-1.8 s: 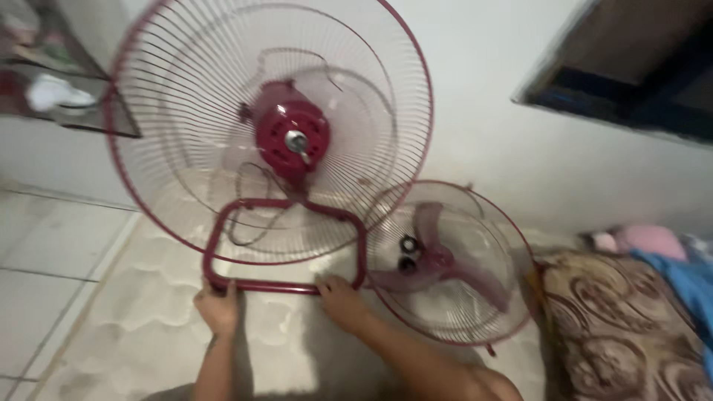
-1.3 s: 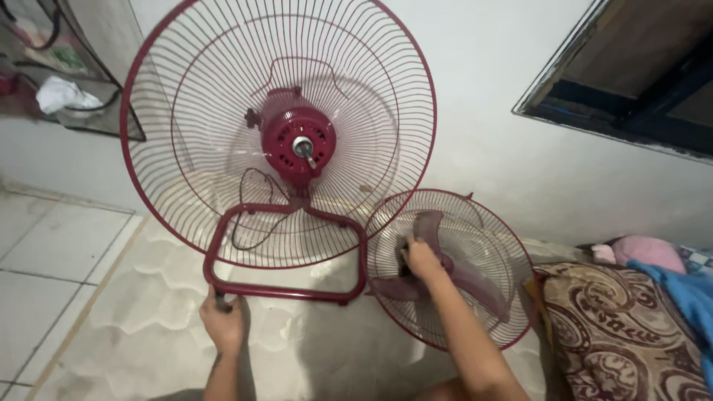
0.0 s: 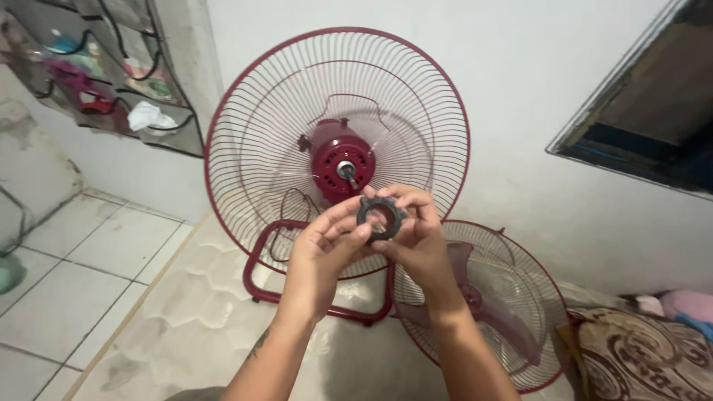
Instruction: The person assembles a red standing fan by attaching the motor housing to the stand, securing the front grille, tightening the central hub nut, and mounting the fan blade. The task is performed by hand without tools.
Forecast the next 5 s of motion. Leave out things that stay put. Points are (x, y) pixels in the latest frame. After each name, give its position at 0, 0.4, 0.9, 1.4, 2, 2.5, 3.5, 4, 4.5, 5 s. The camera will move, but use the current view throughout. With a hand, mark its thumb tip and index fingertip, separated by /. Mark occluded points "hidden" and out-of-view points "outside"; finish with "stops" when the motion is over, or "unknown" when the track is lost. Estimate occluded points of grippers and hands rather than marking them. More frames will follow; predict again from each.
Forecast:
black plastic ring nut: (379, 217) (339, 197) (347, 197) (366, 204) (356, 185) (350, 175) stops
left hand: (363, 229)/(362, 201) (326, 208)/(320, 182) (335, 211)/(329, 186) (353, 212)/(350, 193) (248, 201)/(201, 181) (255, 237)/(241, 220) (252, 239)/(244, 220) (253, 241)/(245, 223) stops
right hand: (372, 245)/(397, 204) (364, 212)/(361, 182) (357, 223)/(368, 180) (357, 222)/(374, 188) (346, 200)/(364, 171) (338, 186)/(358, 163) (338, 187)/(357, 162) (339, 188)/(352, 161) (333, 180)/(360, 167) (333, 167)/(363, 164)

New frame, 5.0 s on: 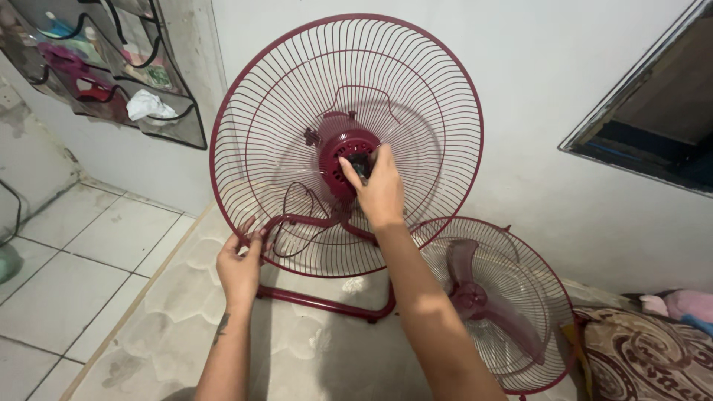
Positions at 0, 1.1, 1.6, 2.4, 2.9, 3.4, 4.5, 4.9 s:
left hand: (258, 234)/(253, 218) (258, 234)/(254, 219) (258, 233)/(254, 220) (258, 234)/(254, 219) (319, 202)/(306, 183) (347, 168)/(342, 160) stops
right hand: (342, 160)/(373, 157) (343, 177)/(366, 150) (344, 180)/(360, 146) (363, 185)/(342, 156) (366, 181)/(336, 161) (363, 186)/(371, 149) (366, 182)/(371, 155) (348, 179)/(362, 152)

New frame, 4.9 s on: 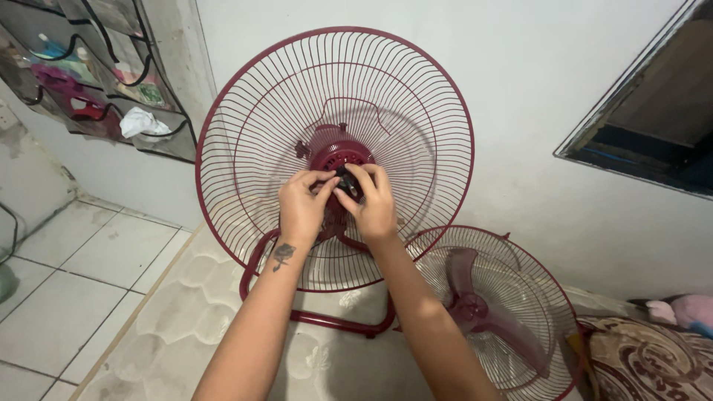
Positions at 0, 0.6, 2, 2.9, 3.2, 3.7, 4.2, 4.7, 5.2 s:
left hand: (337, 180)/(332, 173) (333, 289)/(349, 265) (349, 269)/(343, 253) (348, 193)/(344, 160) (347, 194)/(343, 161) (347, 194)/(343, 162) (203, 152)/(125, 119) (216, 166)/(204, 135) (216, 168)/(204, 137)
right hand: (338, 192)/(351, 165) (348, 192)/(340, 166) (357, 190)/(334, 175) (363, 178)/(365, 169) (363, 174)/(362, 163) (354, 188)/(357, 164) (336, 187)/(358, 163) (340, 191)/(347, 161) (351, 197)/(338, 168)

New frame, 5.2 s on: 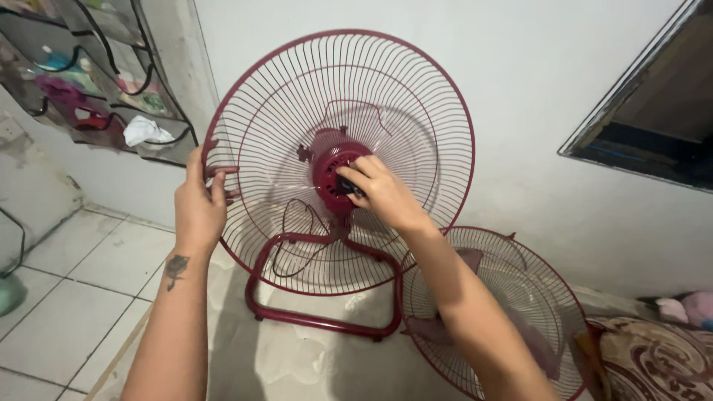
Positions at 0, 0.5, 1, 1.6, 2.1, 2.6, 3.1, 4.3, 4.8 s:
black plastic ring nut: (350, 183) (346, 179) (354, 223) (308, 244) (310, 241) (328, 203) (333, 199) (394, 180) (351, 186)
left hand: (219, 172)/(207, 142) (216, 170)/(204, 140) (351, 232)/(331, 196) (315, 239)/(321, 228) (304, 229)/(327, 217) (317, 191)/(345, 177) (301, 186)/(336, 187) (316, 206)/(305, 181) (242, 232)/(193, 212)
right hand: (353, 197)/(339, 168) (347, 197)/(340, 169) (348, 239)/(374, 205) (438, 291)/(433, 283) (444, 303)/(440, 282) (344, 246)/(368, 175) (335, 233)/(336, 170) (377, 200)/(399, 162) (343, 204)/(359, 170)

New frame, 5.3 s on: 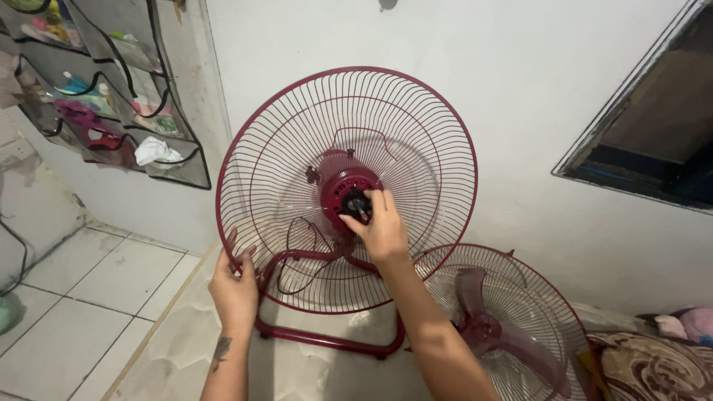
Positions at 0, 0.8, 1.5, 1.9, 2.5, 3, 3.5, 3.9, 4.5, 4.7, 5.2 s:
left hand: (247, 254)/(233, 231) (247, 245)/(211, 241) (349, 200)/(343, 195) (349, 202)/(344, 195) (346, 199)/(344, 189) (349, 198)/(345, 193) (351, 196)/(347, 191) (348, 198)/(344, 192) stops

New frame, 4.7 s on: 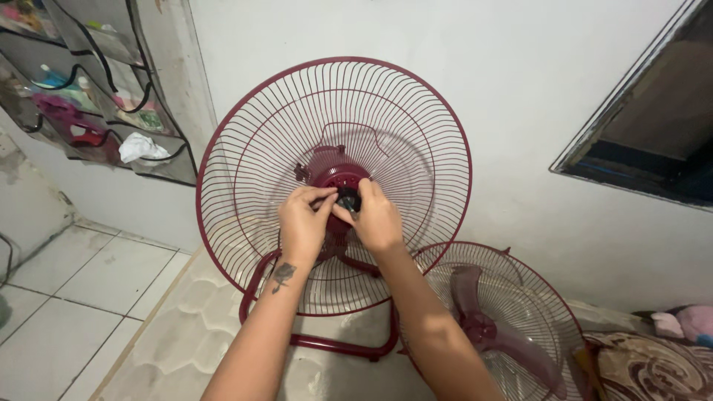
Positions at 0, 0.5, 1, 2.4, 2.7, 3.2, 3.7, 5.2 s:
right hand: (334, 207)/(361, 189) (337, 214)/(350, 185) (340, 217)/(360, 188) (343, 218)/(361, 192) (336, 214)/(360, 201) (355, 216)/(349, 183) (345, 217)/(363, 206) (347, 216)/(363, 199)

